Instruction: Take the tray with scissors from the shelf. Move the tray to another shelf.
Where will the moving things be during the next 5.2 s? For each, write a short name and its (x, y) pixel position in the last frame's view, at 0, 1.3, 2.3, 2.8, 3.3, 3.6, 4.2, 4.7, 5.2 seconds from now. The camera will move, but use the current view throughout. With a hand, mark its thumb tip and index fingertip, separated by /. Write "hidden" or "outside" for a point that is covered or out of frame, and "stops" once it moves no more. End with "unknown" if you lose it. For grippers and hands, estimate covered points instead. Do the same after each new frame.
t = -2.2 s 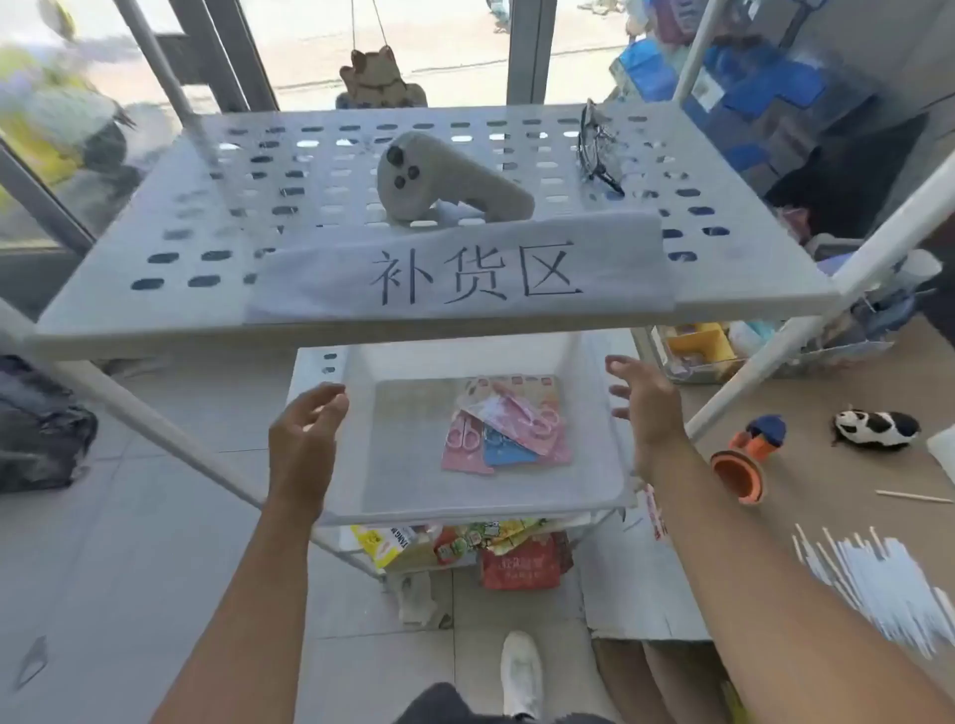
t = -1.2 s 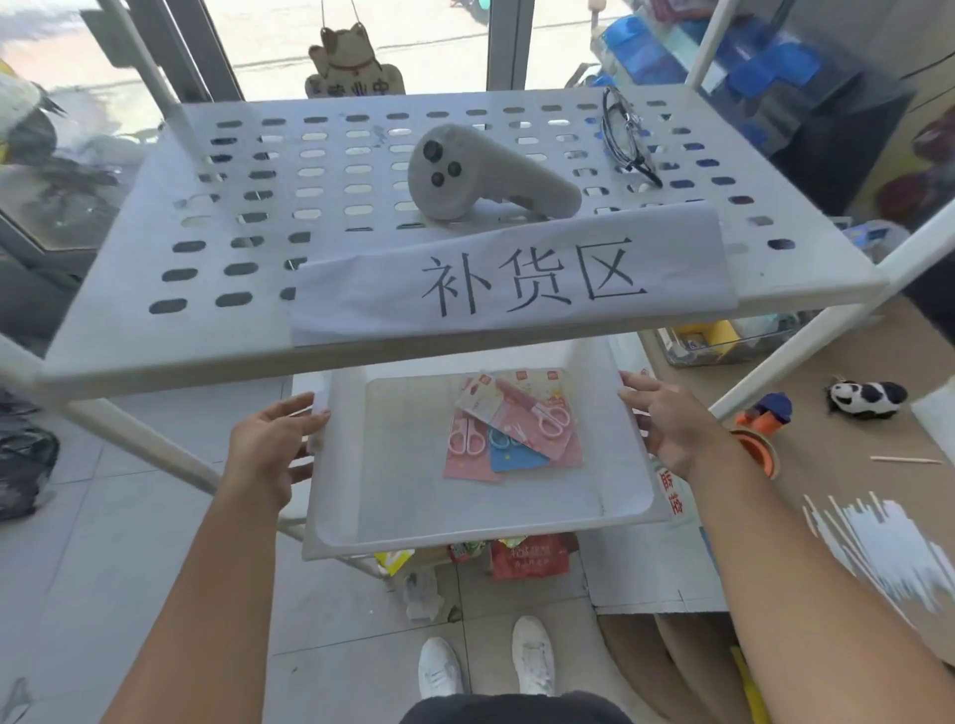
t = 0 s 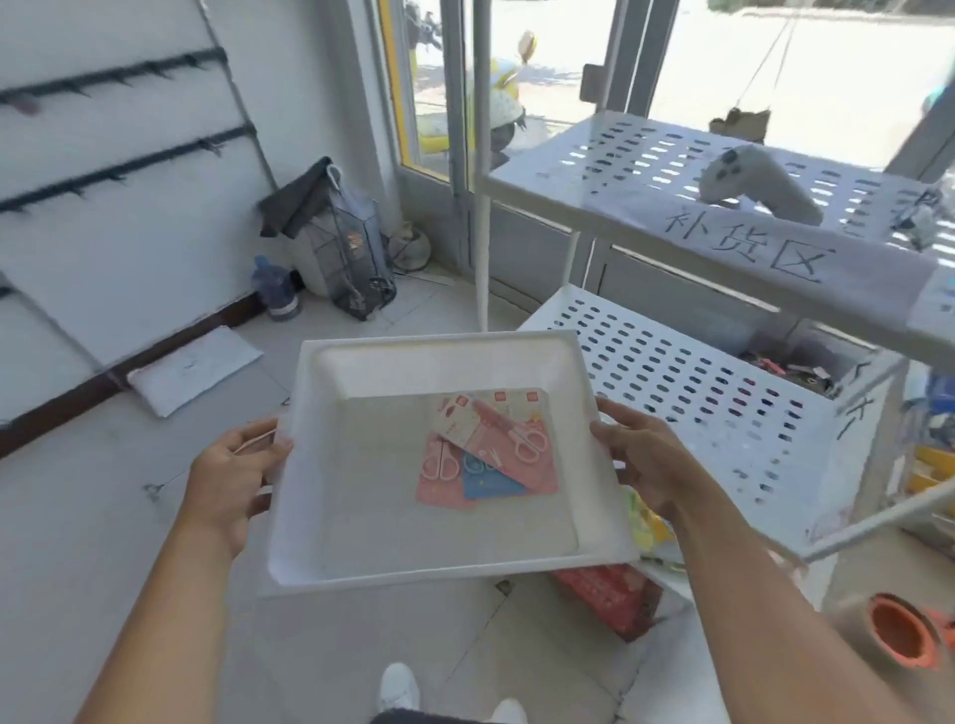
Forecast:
white plastic tray: (448, 460) outside outside outside outside outside outside outside outside
right hand: (594, 428)/(585, 402) outside outside outside outside outside outside outside outside

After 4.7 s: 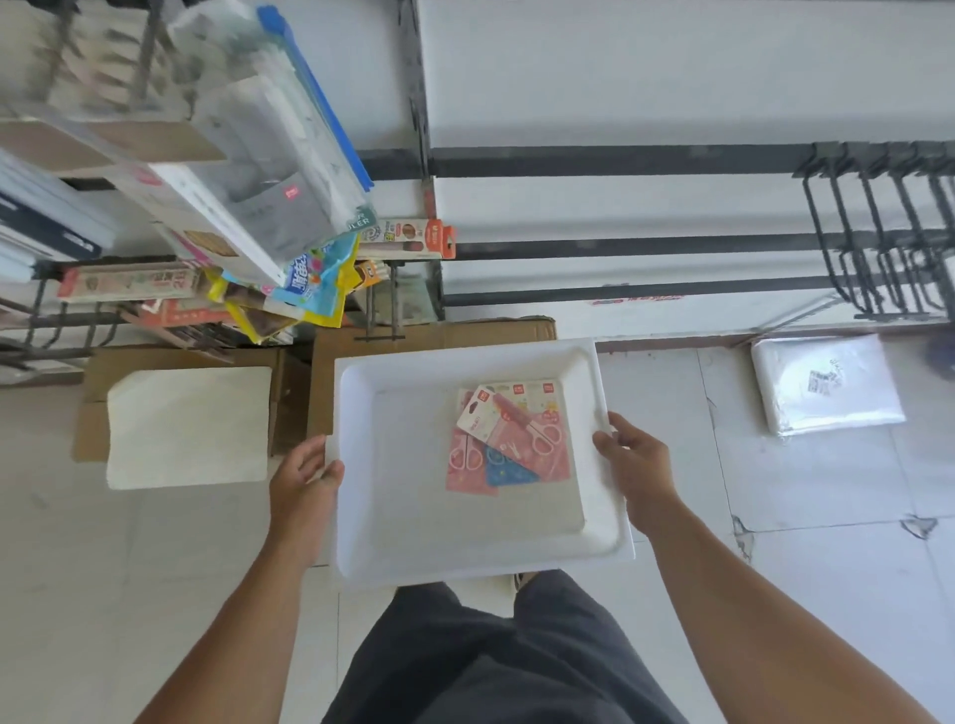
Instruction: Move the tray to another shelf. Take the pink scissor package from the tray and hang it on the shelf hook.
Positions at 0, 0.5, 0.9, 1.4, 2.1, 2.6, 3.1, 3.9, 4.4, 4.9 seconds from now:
white plastic tray: (477, 460) (451, 423) stops
pink scissors pack with star: (466, 457) (466, 457) (466, 457) (452, 422) (428, 410) (407, 400) (459, 287) hidden hidden hidden
pink scissors pack with scissor drawing: (512, 433) (512, 433) (512, 433) (477, 399) (490, 385) (506, 347) (709, 274) hidden hidden hidden
left hand: (339, 463)/(329, 436) (335, 432)/(323, 407) (359, 411)/(350, 395) (470, 429)/(439, 410) (426, 422)/(416, 403) (397, 415)/(396, 391) (485, 346)/(461, 274) unknown
right hand: (598, 440)/(595, 413) (565, 406)/(569, 383) (523, 405)/(523, 378) (489, 420)/(499, 390) (508, 391)/(505, 389) (517, 363)/(519, 358) (671, 276)/(679, 261) unknown

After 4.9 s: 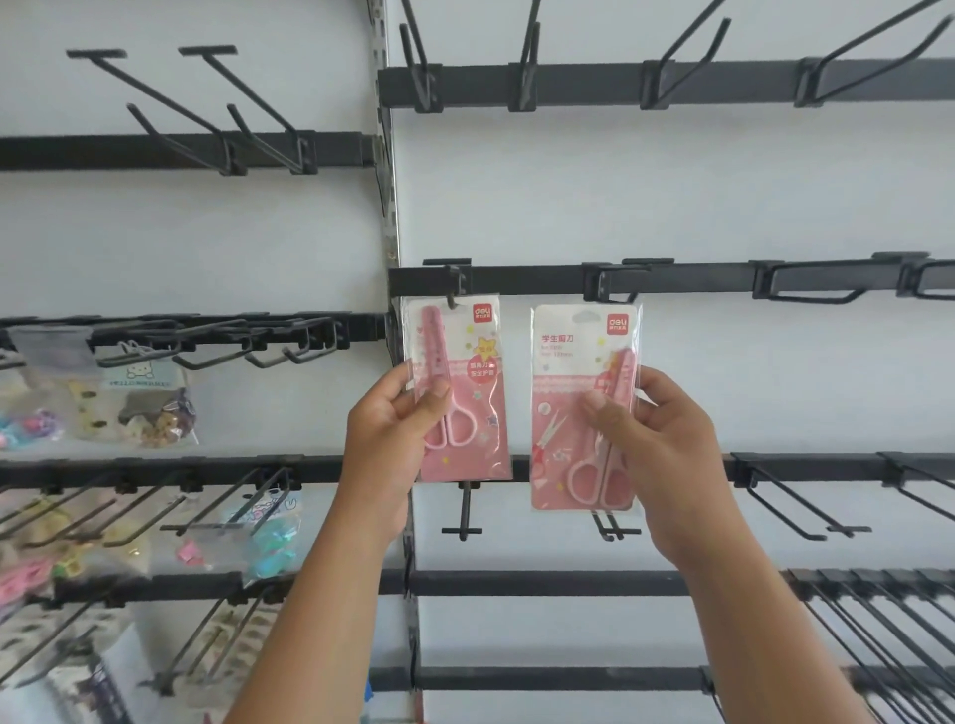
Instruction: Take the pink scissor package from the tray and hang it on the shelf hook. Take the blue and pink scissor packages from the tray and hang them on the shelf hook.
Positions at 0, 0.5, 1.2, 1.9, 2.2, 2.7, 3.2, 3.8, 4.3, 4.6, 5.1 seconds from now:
pink scissors pack with star: (457, 388) (470, 372) (467, 375) stops
pink scissors pack with scissor drawing: (585, 406) (623, 386) (618, 379) (631, 377) stops
left hand: (446, 383)/(445, 361) (445, 387)/(434, 364) (442, 393)/(441, 368) (467, 488)/(451, 449) (489, 625)/(477, 582) outside outside outside outside outside outside
right hand: (590, 391)/(589, 375) (630, 371)/(630, 358) (622, 367)/(620, 368) (649, 470)/(651, 437) (602, 608)/(599, 561) outside outside outside outside outside outside

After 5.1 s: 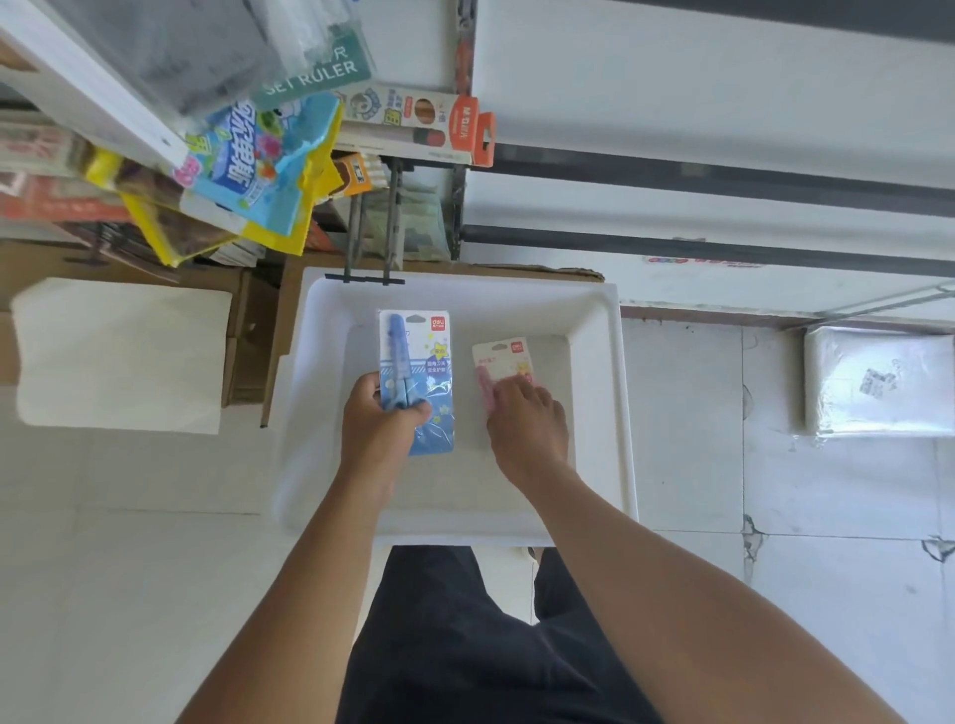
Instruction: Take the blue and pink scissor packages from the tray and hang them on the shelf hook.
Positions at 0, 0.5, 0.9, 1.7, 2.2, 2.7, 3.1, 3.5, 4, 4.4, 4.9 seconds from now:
blue scissors pack: (416, 382) (400, 383) (393, 373) hidden hidden hidden hidden hidden hidden hidden hidden
pink scissors pack with star: (507, 385) (505, 405) (510, 392) outside hidden hidden hidden hidden hidden hidden hidden
left hand: (426, 406)/(410, 386) (411, 405)/(392, 381) (392, 387)/(387, 366) unknown
right hand: (501, 406)/(500, 372) (487, 392)/(527, 382) (526, 402)/(510, 378) outside unknown

